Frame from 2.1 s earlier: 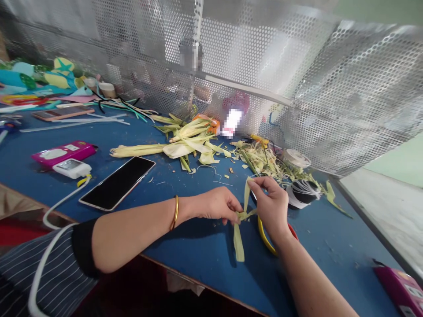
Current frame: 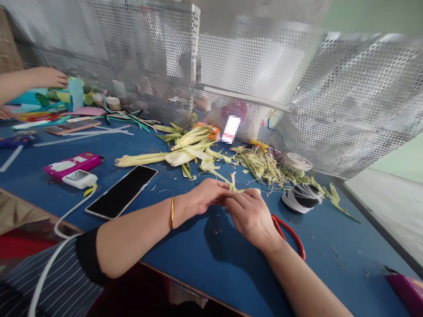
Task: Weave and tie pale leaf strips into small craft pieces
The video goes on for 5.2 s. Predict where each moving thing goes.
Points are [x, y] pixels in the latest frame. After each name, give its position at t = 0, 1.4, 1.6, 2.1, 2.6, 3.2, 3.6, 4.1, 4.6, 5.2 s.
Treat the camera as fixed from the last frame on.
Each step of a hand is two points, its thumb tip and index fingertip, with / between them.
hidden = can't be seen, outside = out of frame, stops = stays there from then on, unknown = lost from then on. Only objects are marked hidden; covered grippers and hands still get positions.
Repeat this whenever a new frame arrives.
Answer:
pale green woven leaf strip piece: [233, 188] [234, 190] [233, 188] [230, 188] [238, 196] [239, 203] [236, 201] [234, 186] stops
left hand: [240, 196]/[231, 195] [243, 192]/[231, 194] [242, 193]/[231, 193] [232, 187]/[230, 189] [245, 191]/[237, 199] [245, 202]/[235, 207] [245, 199]/[237, 205] [236, 189]/[235, 189] [236, 189]/[235, 188] [235, 188]/[232, 191]
right hand: [230, 203]/[225, 208] [234, 195]/[234, 204] [233, 195]/[236, 208] [233, 198]/[234, 208] [242, 187]/[245, 198] [244, 189]/[247, 197] [247, 187]/[246, 192] [231, 204]/[226, 207] [234, 202]/[227, 200] [233, 196]/[238, 208]

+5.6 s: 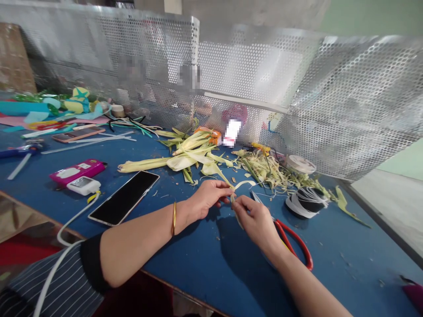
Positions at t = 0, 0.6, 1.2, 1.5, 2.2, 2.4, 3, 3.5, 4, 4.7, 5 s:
pale green woven leaf strip piece: [234, 190] [236, 207] [238, 213] [239, 214] [240, 212] [240, 213] [235, 195] [234, 190] [233, 192] [232, 187] [231, 188]
left hand: [235, 193]/[233, 193] [248, 204]/[239, 209] [251, 210]/[238, 217] [249, 217]/[243, 222] [249, 202]/[245, 217] [251, 212]/[246, 219] [241, 193]/[241, 197] [237, 197]/[238, 195] [238, 199]/[240, 197] [235, 190]/[237, 190] [236, 189]/[237, 191]
right hand: [234, 199]/[238, 214] [242, 194]/[244, 202] [248, 189]/[247, 193] [237, 196]/[240, 206] unknown

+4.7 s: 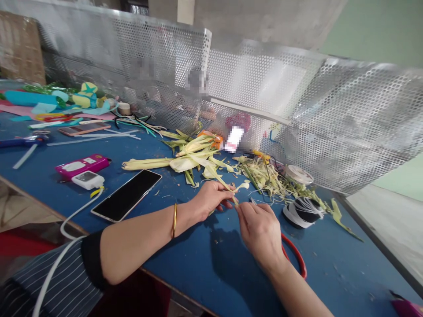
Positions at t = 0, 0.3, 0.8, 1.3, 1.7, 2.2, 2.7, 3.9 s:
pale green woven leaf strip piece: [233, 192] [233, 192] [233, 201] [237, 224] [236, 216] [233, 201] [235, 196] [234, 195]
left hand: [236, 195]/[237, 195] [237, 194]/[237, 196] [245, 203]/[239, 205] [248, 222]/[239, 233] [247, 210]/[239, 225] [241, 199]/[238, 203] [239, 205]/[238, 202] [235, 197]/[235, 193]
right hand: [238, 206]/[240, 220] [241, 208]/[237, 214] [243, 201]/[243, 213] [239, 202]/[238, 208] [245, 202]/[245, 208] [236, 209]/[231, 213] [231, 216]/[220, 212] [243, 200]/[246, 198]

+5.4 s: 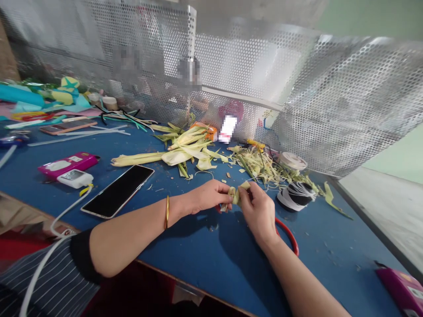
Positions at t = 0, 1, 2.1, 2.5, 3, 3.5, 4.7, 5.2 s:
pale green woven leaf strip piece: [235, 194] [231, 185] [231, 188] [232, 189] [234, 192] [234, 193] [237, 212] [233, 203]
left hand: [240, 203]/[234, 207] [232, 186]/[227, 185] [233, 189]/[235, 190] [232, 191]/[233, 189] [232, 194]/[231, 192] [233, 196]/[233, 196] [250, 220]/[236, 224] [240, 204]/[234, 209]
right hand: [241, 188]/[243, 198] [241, 185]/[239, 187] [241, 183]/[238, 179] [238, 185]/[236, 189] [234, 190]/[241, 187] [236, 186]/[237, 188] [236, 185]/[239, 193] [238, 187]/[240, 193]

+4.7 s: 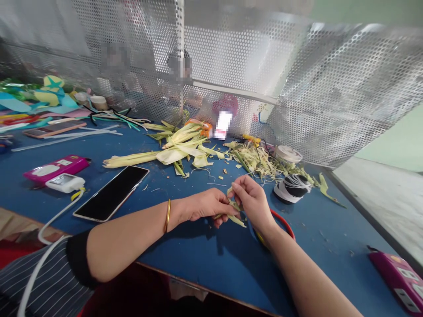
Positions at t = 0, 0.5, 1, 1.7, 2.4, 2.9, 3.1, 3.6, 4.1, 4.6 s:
pale green woven leaf strip piece: [234, 208] [230, 199] [223, 183] [221, 178] [225, 181] [224, 181] [229, 189] [232, 195] [231, 210] [233, 212]
left hand: [247, 215]/[233, 220] [237, 200]/[231, 205] [232, 189]/[224, 193] [228, 186]/[225, 182] [233, 191]/[229, 184] [227, 184]/[226, 181] [236, 193]/[230, 192] [237, 198]/[223, 199] [237, 208]/[225, 210] [240, 212]/[235, 219]
right hand: [232, 182]/[235, 189] [234, 184]/[236, 189] [220, 202]/[219, 210] [216, 204]/[217, 210] [229, 187]/[231, 199] [233, 183]/[233, 194] [235, 179]/[234, 190] [239, 180]/[242, 192] [224, 190]/[226, 196] [232, 185]/[234, 193]

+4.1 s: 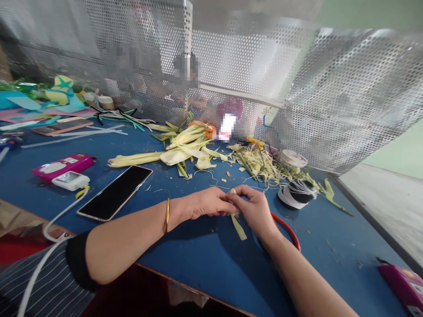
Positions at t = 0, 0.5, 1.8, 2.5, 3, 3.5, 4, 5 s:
pale green woven leaf strip piece: [234, 214] [237, 216] [229, 180] [227, 180] [228, 183] [231, 192] [233, 198] [236, 211]
left hand: [240, 212]/[229, 213] [244, 216]/[238, 223] [233, 184]/[233, 184] [233, 186]/[230, 183] [237, 185]/[228, 186] [241, 184]/[229, 197] [243, 204]/[235, 208] [245, 214]/[234, 221]
right hand: [228, 193]/[229, 199] [236, 188]/[238, 197] [227, 201]/[220, 201] [236, 190]/[235, 191] [239, 191]/[238, 205] [243, 181]/[239, 190] [240, 186]/[245, 186] [237, 188]/[240, 199]

